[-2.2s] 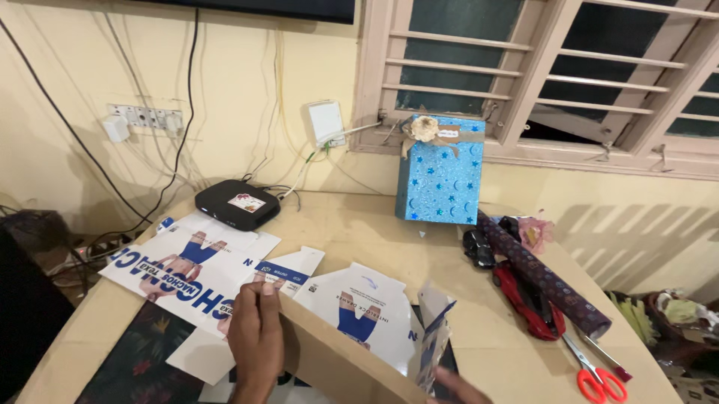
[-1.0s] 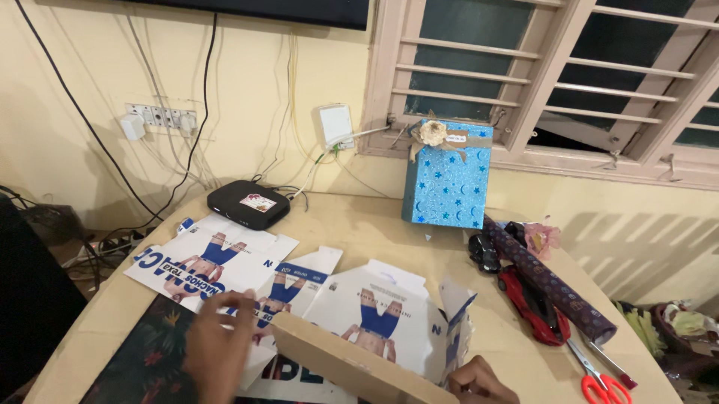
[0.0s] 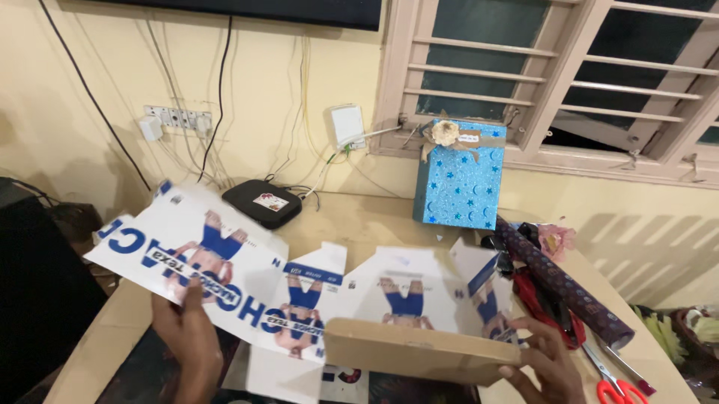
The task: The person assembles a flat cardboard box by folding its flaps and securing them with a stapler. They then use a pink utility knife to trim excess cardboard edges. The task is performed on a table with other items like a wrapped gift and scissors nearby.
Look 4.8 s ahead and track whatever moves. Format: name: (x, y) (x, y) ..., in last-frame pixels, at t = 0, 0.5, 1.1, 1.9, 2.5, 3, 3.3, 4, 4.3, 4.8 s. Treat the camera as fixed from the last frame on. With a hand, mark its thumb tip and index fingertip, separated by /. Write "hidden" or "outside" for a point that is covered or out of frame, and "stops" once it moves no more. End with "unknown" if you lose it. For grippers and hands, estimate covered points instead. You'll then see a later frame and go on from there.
cardboard box with blue and white print: (331, 301) (395, 302) (400, 302) (350, 305) (355, 299) (371, 282) (380, 281) stops
left hand: (198, 281)/(182, 268) (337, 249)/(327, 236) (355, 244)/(357, 233) (235, 292)/(215, 281) (285, 347)/(301, 334) (323, 300)/(335, 284) (333, 301)/(362, 291) (345, 310)/(343, 270) (361, 309)/(345, 273) (359, 302)/(353, 283)
right hand: (499, 366)/(504, 360) (487, 367)/(488, 350) (447, 372)/(456, 368) (511, 373)/(506, 350) (511, 342)/(505, 326) (495, 320)/(489, 300) (494, 317)/(487, 297) (494, 315)/(495, 316) (493, 314)/(497, 317) (491, 316)/(492, 311)

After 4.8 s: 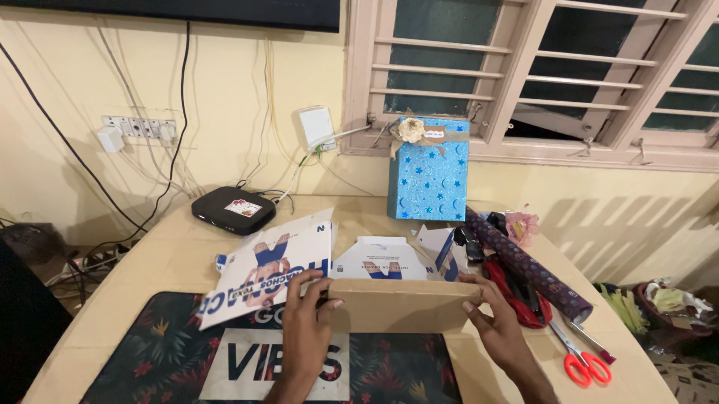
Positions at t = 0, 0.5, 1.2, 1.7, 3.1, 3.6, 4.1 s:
cardboard box with blue and white print: (359, 278) (359, 275) (358, 278) (358, 301) (366, 268) (407, 282) (411, 283)
left hand: (335, 301)/(328, 283) (323, 294)/(322, 266) (336, 312)/(322, 278) (336, 338)/(295, 317) (343, 229)/(353, 216) (384, 221)/(384, 209) (350, 379)/(366, 319)
right hand: (464, 304)/(465, 299) (453, 314)/(457, 303) (459, 329)/(460, 293) (487, 320)/(490, 312) (489, 309)/(469, 285) (462, 298)/(471, 284) (501, 292)/(510, 273)

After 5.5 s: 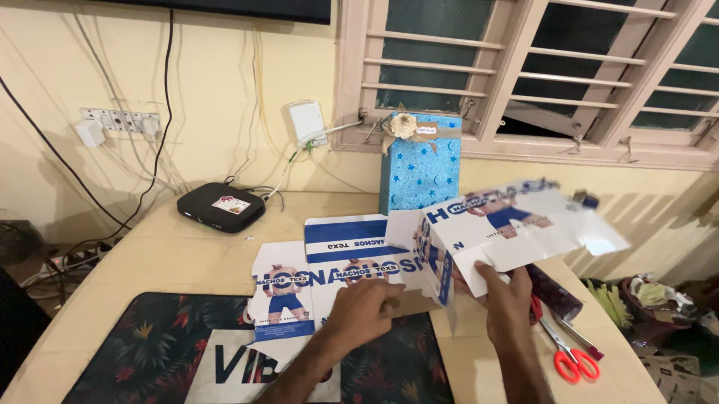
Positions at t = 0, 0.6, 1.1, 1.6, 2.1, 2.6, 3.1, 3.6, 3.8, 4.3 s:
cardboard box with blue and white print: (399, 264) (358, 267) (362, 265) (365, 262) (368, 260) (368, 261) (367, 258) (365, 254) (364, 254) (360, 251)
left hand: (384, 308)/(399, 291) (408, 321)/(412, 311) (402, 345)/(389, 315) (359, 306)/(369, 271) (338, 304)/(321, 290) (356, 333)/(334, 285) (348, 301)/(341, 279) (354, 294)/(310, 274) (354, 298)/(305, 270) (351, 301)/(309, 284)
right hand: (481, 263)/(485, 249) (437, 294)/(420, 277) (466, 303)/(435, 260) (422, 312)/(423, 266) (423, 288)/(455, 241) (420, 286)/(453, 261) (415, 289)/(444, 268) (407, 295)/(440, 277) (406, 294)/(440, 277) (418, 293)/(436, 272)

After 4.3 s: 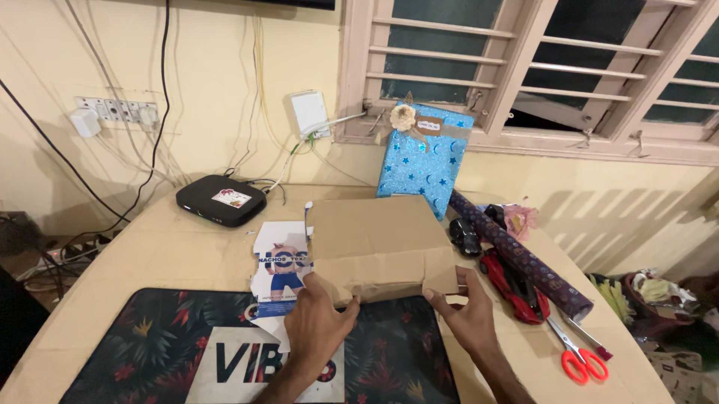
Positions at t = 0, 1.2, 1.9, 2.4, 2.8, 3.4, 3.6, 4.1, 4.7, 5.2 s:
left hand: (359, 300)/(316, 282) (361, 289)/(373, 250) (378, 311)/(381, 297) (378, 311)/(395, 278) (379, 319)/(388, 274) (322, 297)/(296, 261) (327, 282)/(312, 256) (322, 249)/(308, 223) (319, 279)/(298, 246) (246, 326)/(280, 283)
right hand: (428, 293)/(446, 272) (453, 302)/(452, 277) (444, 296)/(454, 278) (447, 296)/(454, 274) (427, 297)/(436, 266) (434, 301)/(438, 268) (429, 296)/(441, 267) (433, 290)/(440, 274) (419, 297)/(421, 248) (428, 285)/(435, 248)

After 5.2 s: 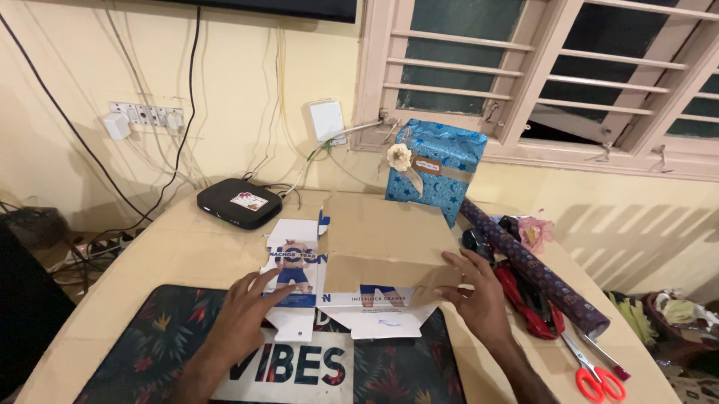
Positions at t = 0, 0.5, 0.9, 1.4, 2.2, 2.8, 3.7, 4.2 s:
left hand: (258, 325)/(292, 284) (304, 285)/(314, 277) (317, 284)/(326, 257) (316, 291)/(308, 233) (340, 291)/(336, 252) (333, 287)/(332, 252) (332, 291)/(304, 283) (333, 288)/(314, 293)
right hand: (438, 292)/(446, 254) (441, 292)/(448, 254) (439, 291)/(446, 255) (433, 293)/(436, 259) (414, 344)/(416, 276) (404, 294)/(412, 288) (409, 311)/(411, 303) (407, 309)/(410, 302)

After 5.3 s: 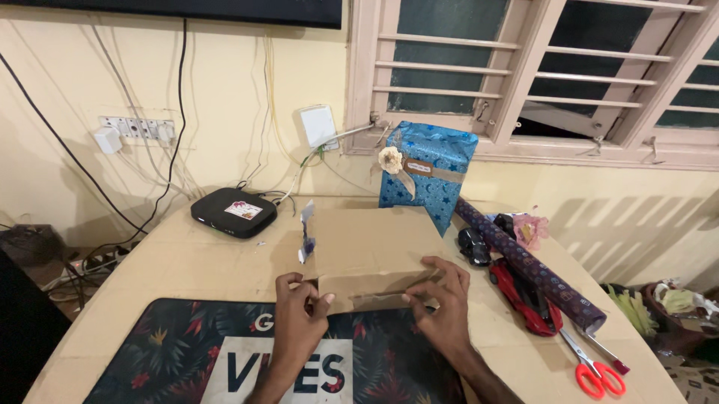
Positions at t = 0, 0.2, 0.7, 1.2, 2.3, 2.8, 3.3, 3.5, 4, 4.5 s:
left hand: (330, 296)/(315, 302) (329, 292)/(317, 296) (329, 296)/(311, 269) (347, 297)/(330, 261) (372, 301)/(331, 260) (376, 295)/(332, 259) (372, 293)/(328, 258) (371, 291)/(328, 258) (370, 286)/(330, 262) (359, 289)/(331, 260)
right hand: (409, 301)/(411, 293) (407, 296)/(410, 287) (411, 295)/(420, 267) (424, 299)/(437, 255) (434, 280)/(455, 266) (441, 281)/(452, 264) (429, 293)/(435, 275) (431, 291)/(435, 273) (433, 301)/(452, 261) (411, 292)/(417, 260)

